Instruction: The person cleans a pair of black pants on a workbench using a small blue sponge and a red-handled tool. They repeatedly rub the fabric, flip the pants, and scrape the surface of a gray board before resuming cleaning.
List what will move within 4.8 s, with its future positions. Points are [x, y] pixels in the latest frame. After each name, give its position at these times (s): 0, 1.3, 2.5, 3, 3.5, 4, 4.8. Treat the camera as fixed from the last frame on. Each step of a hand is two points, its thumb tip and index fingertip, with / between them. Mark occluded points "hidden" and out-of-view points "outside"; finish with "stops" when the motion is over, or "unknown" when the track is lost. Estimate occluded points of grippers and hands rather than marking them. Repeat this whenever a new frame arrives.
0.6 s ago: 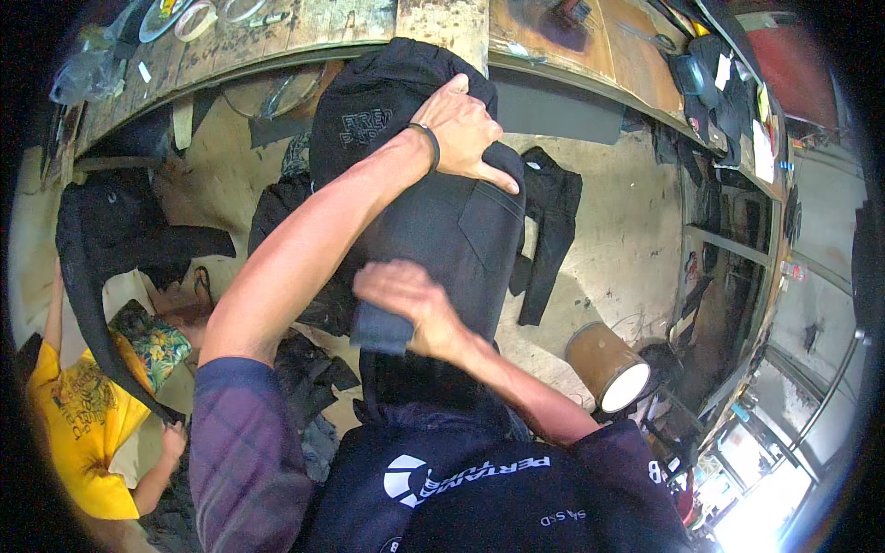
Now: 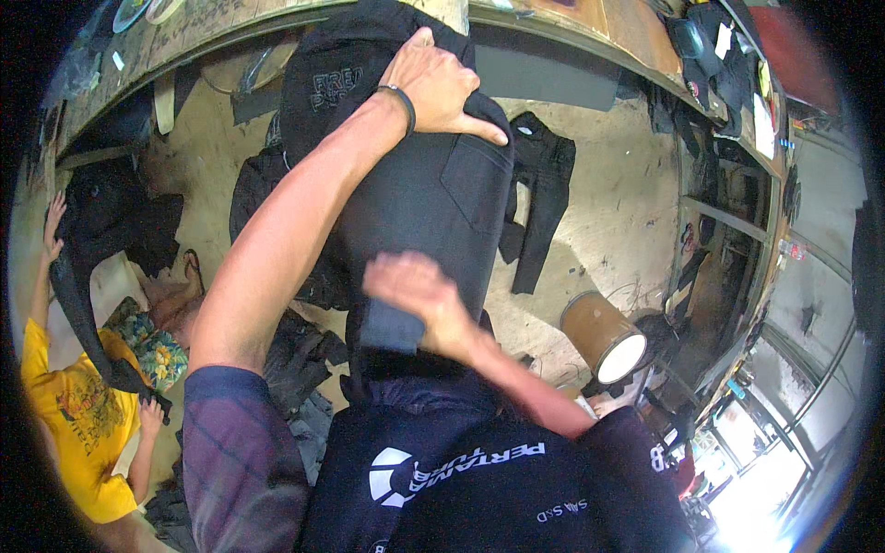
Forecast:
black pants: [418, 200] [407, 211] [419, 169] [410, 169] [420, 159] [408, 217] [407, 216]
small blue sponge: [393, 321] [405, 349] [427, 311] [440, 250] [371, 230] [466, 231] [405, 361]
left hand: [494, 147]/[443, 99] [471, 113]/[436, 16] [468, 71]/outside [471, 69]/outside [486, 70]/outside [453, 210]/[444, 135] [473, 85]/[429, 89]
right hand: [404, 323]/[362, 285] [428, 339]/[372, 318] [442, 305]/[396, 278] [443, 293]/[410, 251] [391, 295]/[346, 261] [470, 229]/[489, 183] [411, 361]/[382, 337]

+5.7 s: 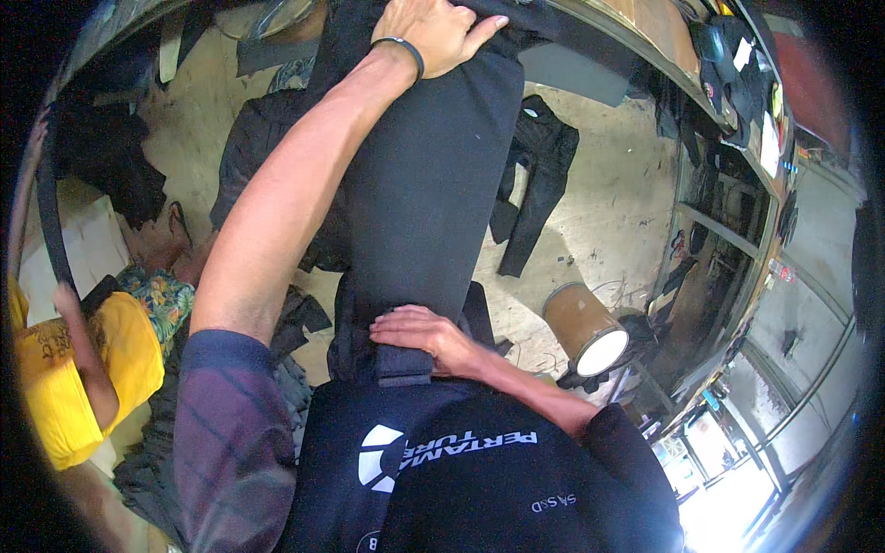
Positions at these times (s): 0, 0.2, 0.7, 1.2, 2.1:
black pants: [422, 173] [424, 171] [427, 156] [447, 161] [413, 161]
small blue sponge: [404, 359] [403, 324] [399, 253] [419, 326] [509, 256]
left hand: [498, 20]/[448, 32] [498, 20]/[445, 31] [499, 33]/[451, 43] [525, 30]/[483, 31] [380, 296]/[366, 285]
right hand: [412, 354]/[380, 325] [410, 344]/[386, 317] [403, 306]/[368, 275] [417, 322]/[396, 279] [489, 256]/[513, 233]

